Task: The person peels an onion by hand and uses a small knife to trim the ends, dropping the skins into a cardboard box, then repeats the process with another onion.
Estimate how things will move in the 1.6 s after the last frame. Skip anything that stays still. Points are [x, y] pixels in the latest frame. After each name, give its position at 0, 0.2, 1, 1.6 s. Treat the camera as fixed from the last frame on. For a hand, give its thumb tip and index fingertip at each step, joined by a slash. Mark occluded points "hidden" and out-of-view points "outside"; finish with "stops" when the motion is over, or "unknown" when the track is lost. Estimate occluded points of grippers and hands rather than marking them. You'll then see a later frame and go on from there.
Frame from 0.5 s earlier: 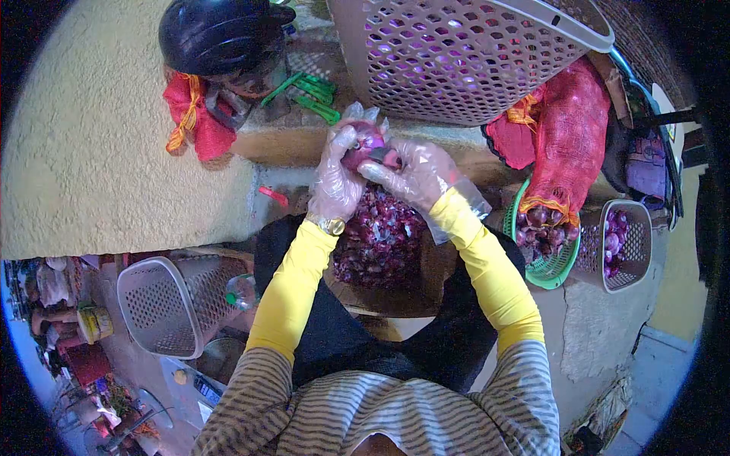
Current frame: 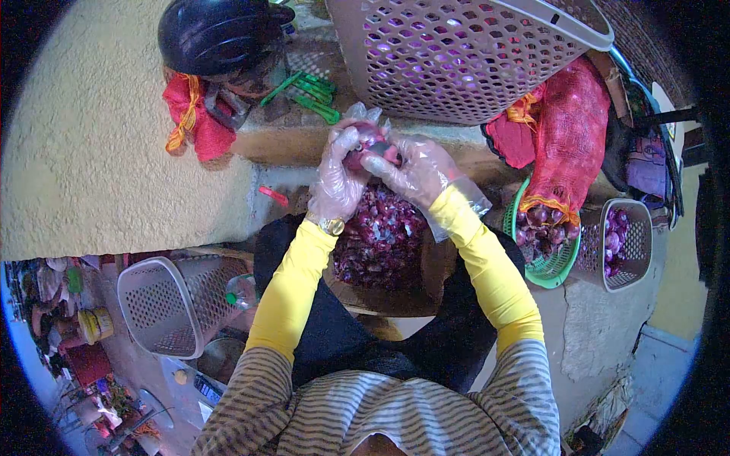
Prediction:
small knife with red handle: [387, 152] [387, 152] [394, 154] [400, 168]
left hand: [350, 132]/[359, 112] [351, 135]/[359, 112] [351, 131]/[363, 113] [358, 136]/[371, 126]
right hand: [365, 166]/[386, 160] [365, 163]/[389, 168] [368, 175]/[393, 152] [374, 178]/[397, 169]

